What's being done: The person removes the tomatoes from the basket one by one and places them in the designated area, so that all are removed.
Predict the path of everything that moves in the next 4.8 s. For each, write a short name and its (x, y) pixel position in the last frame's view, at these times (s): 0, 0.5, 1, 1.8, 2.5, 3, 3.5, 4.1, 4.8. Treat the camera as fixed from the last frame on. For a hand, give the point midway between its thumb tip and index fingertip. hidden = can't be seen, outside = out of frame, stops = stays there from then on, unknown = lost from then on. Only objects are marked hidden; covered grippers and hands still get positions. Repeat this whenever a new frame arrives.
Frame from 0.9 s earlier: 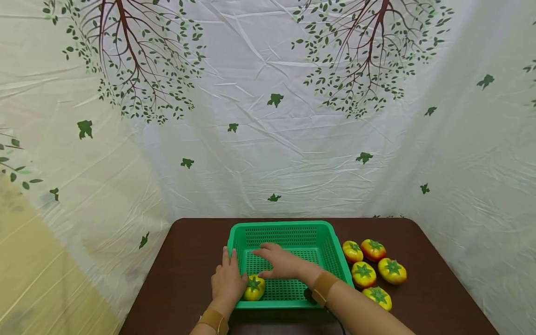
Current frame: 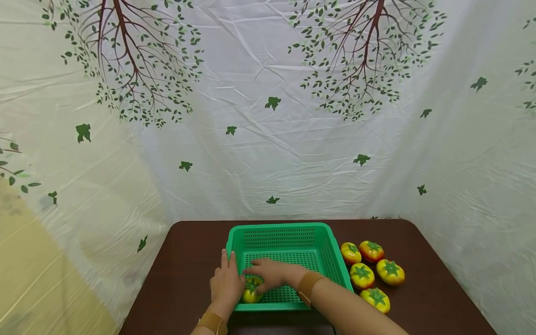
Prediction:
yellow tomato with green top: (251, 291) (252, 291) (253, 294) (254, 291) (255, 290) (262, 277) (273, 264) (293, 251) (323, 244)
right hand: (258, 281) (262, 288) (261, 292) (260, 288) (261, 288) (268, 275) (279, 261) (298, 248) (327, 242)

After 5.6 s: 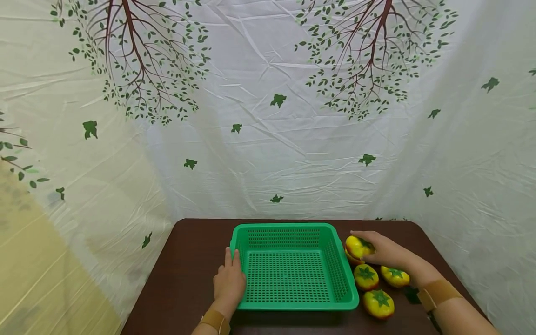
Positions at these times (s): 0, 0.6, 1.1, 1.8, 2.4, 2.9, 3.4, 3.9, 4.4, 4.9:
yellow tomato with green top: (358, 247) (378, 256) (390, 263) (397, 271) (398, 278) (398, 283) (398, 287) stops
right hand: (361, 244) (379, 254) (391, 259) (397, 268) (398, 276) (399, 280) (399, 284) stops

